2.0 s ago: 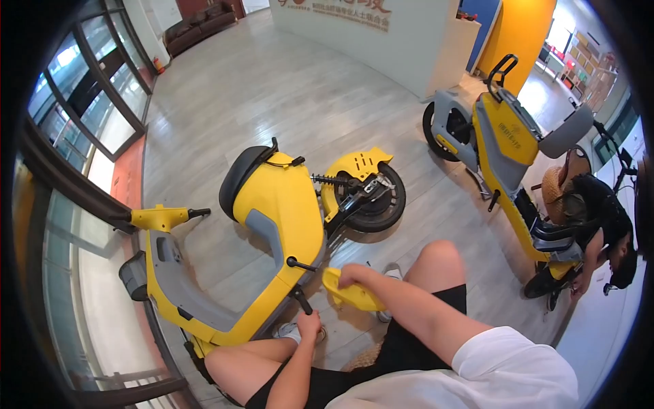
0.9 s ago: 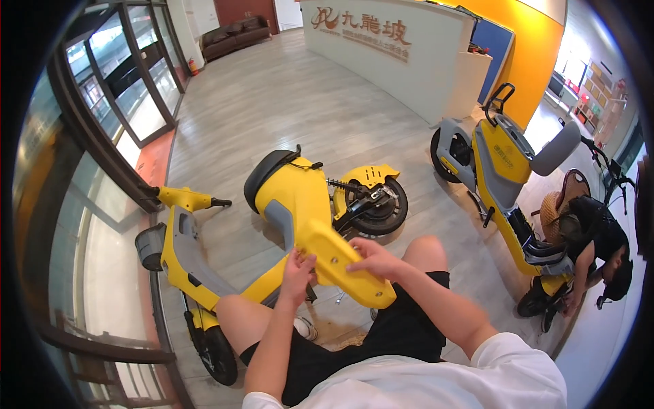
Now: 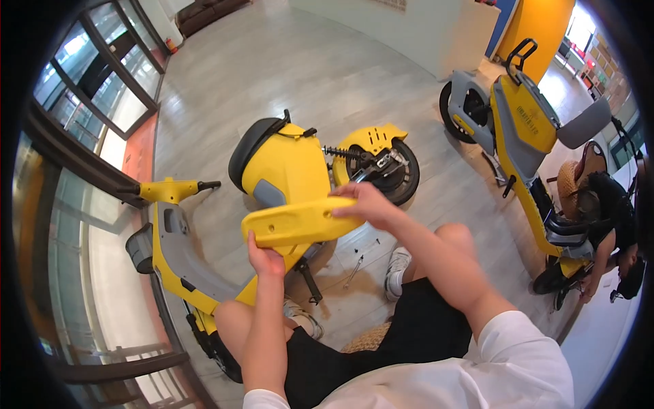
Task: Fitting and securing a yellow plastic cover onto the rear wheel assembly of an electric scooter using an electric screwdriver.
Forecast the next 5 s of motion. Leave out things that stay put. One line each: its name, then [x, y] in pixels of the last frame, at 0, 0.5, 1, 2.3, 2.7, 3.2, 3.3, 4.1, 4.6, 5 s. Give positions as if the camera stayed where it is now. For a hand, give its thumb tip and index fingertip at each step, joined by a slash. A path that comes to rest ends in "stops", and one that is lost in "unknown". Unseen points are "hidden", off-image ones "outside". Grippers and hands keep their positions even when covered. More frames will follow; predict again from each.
yellow plastic cover: [304, 222] [314, 203] [322, 219] [285, 237] [291, 236] [291, 234] [287, 238] [307, 238] [303, 222] [305, 213]
left hand: [247, 230]/[257, 221] [267, 224]/[269, 220] [257, 244]/[298, 241] [293, 245]/[301, 243] [305, 263]/[312, 252] [311, 264]/[307, 247] [308, 266]/[303, 248] [269, 244]/[282, 239] [240, 245]/[277, 242] [257, 245]/[278, 238]
right hand: [332, 215]/[329, 199] [358, 169]/[354, 165] [361, 161]/[356, 149] [321, 265]/[311, 219] [322, 256]/[310, 216] [320, 246]/[318, 227] [316, 248]/[315, 234] [332, 249]/[330, 243] [321, 239]/[320, 237] [322, 227]/[321, 223]

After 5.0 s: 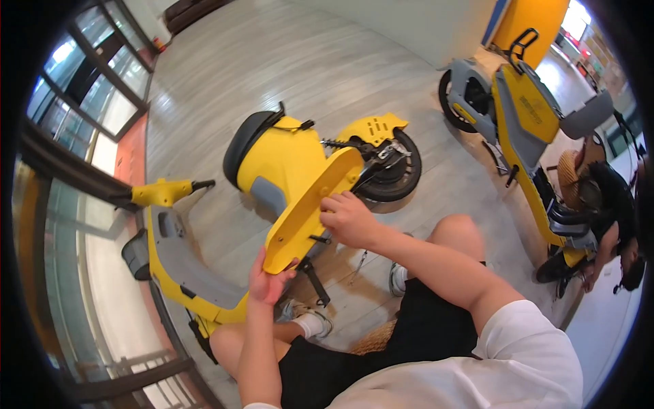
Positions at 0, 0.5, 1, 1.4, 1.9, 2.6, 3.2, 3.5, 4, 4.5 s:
yellow plastic cover: [310, 212] [320, 225] [312, 218] [310, 198] [336, 219] [312, 221] [324, 212] [296, 205] [323, 194] [330, 234]
left hand: [260, 248]/[282, 239] [314, 277]/[311, 259] [314, 271]/[314, 270] [321, 255]/[321, 257] [287, 221]/[281, 210] [271, 227]/[267, 223] [313, 258]/[311, 237] [316, 252]/[307, 232] [335, 265]/[329, 239] [325, 257]/[319, 237]
right hand: [329, 227]/[327, 222] [319, 196]/[334, 171] [328, 200]/[328, 203] [318, 211]/[313, 191] [352, 221]/[339, 199] [354, 211]/[329, 177] [354, 188]/[335, 160] [325, 204]/[327, 188] [319, 213]/[325, 186] [324, 236]/[325, 222]

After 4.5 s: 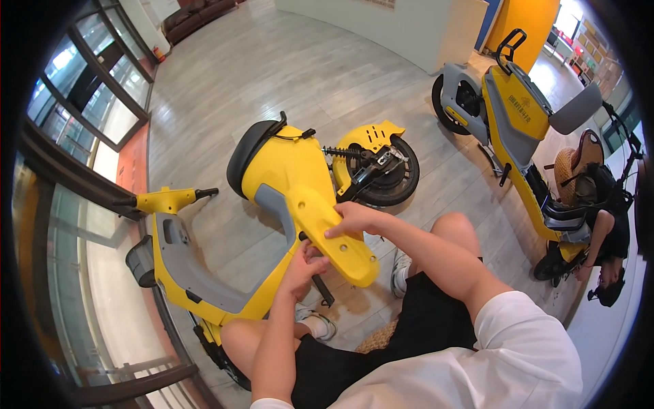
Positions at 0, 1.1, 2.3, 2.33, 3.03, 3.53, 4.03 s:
yellow plastic cover: [331, 236] [360, 208] [369, 177] [368, 177] [370, 172] [384, 186] [377, 179]
left hand: [327, 258]/[321, 239] [328, 239]/[332, 227] [332, 270]/[328, 265] [335, 261]/[330, 256] [361, 199]/[350, 172] [371, 220]/[359, 192] [365, 210]/[355, 184]
right hand: [326, 237]/[325, 225] [400, 206]/[386, 159] [392, 167]/[378, 152] [392, 168]/[377, 152] [388, 166]/[374, 153] [402, 186]/[411, 166] [396, 175]/[402, 164]

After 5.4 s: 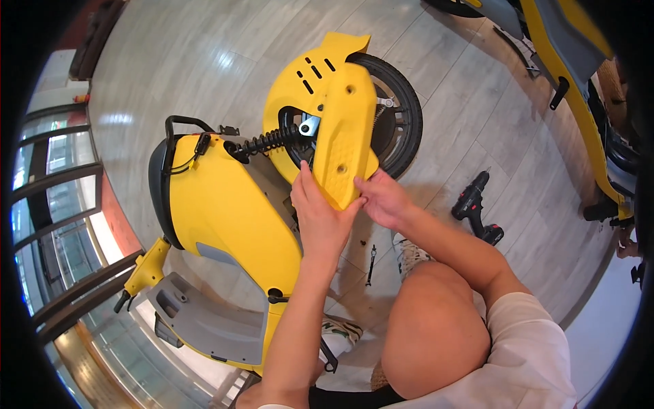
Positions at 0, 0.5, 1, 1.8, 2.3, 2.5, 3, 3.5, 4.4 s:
yellow plastic cover: [344, 135] [334, 149] [344, 137] [344, 139] [346, 139] [346, 139] [345, 138] [351, 135] [374, 219]
left hand: [357, 202]/[304, 166] [327, 206]/[298, 163] [337, 192]/[308, 150] unknown
right hand: [355, 177]/[344, 159] [353, 191]/[347, 174] [368, 164]/[371, 143] [356, 111]/[364, 86] [361, 110]/[369, 87] [362, 112]/[369, 88] [359, 109]/[368, 86] [367, 103]/[377, 86] [382, 149]/[382, 144]

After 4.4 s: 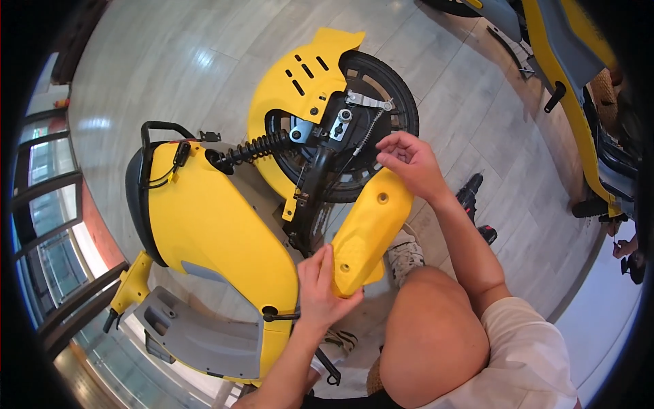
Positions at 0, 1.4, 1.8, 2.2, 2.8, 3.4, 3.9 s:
yellow plastic cover: [370, 230] [286, 274] [341, 223] [351, 204] [330, 182] [320, 149] [326, 145]
long black screw: hidden [360, 223] [406, 168] [399, 165] [409, 165] [406, 167] [403, 168]
left hand: [353, 285]/[329, 246] [309, 344]/[286, 294] [341, 287]/[299, 247] [339, 263]/[308, 221] [329, 245]/[290, 205] [321, 207]/[285, 167] [316, 202]/[286, 163]
right hand: [378, 156]/[378, 150] [366, 221]/[362, 216] [404, 163]/[403, 154] [401, 166]/[401, 151] [404, 166]/[403, 154] [403, 168]/[401, 157] [400, 170]/[399, 160]

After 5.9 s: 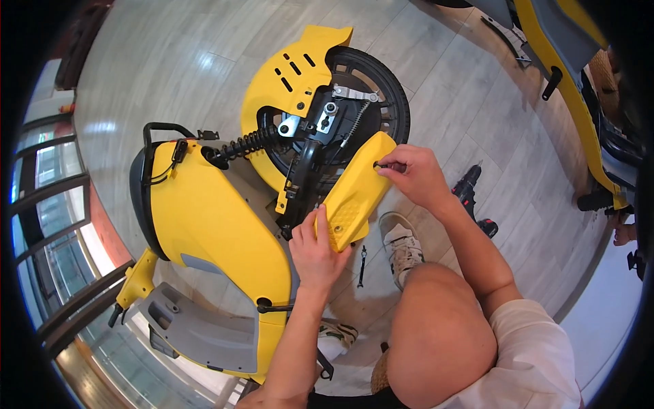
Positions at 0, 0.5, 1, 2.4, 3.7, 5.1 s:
yellow plastic cover: [356, 191] [359, 196] [358, 185] [268, 126] [271, 132] [301, 131]
long black screw: [382, 166] [387, 172] [386, 159] [277, 69] hidden hidden
left hand: [343, 245]/[323, 205] [339, 248]/[327, 207] [334, 241]/[318, 199] [270, 174]/[250, 138] [272, 168]/[261, 141] [308, 181]/[268, 144]
right hand: [383, 172]/[383, 161] [388, 175]/[385, 166] [386, 166]/[385, 154] [283, 67]/[292, 60] [328, 75]/[297, 72] [317, 86]/[307, 84]

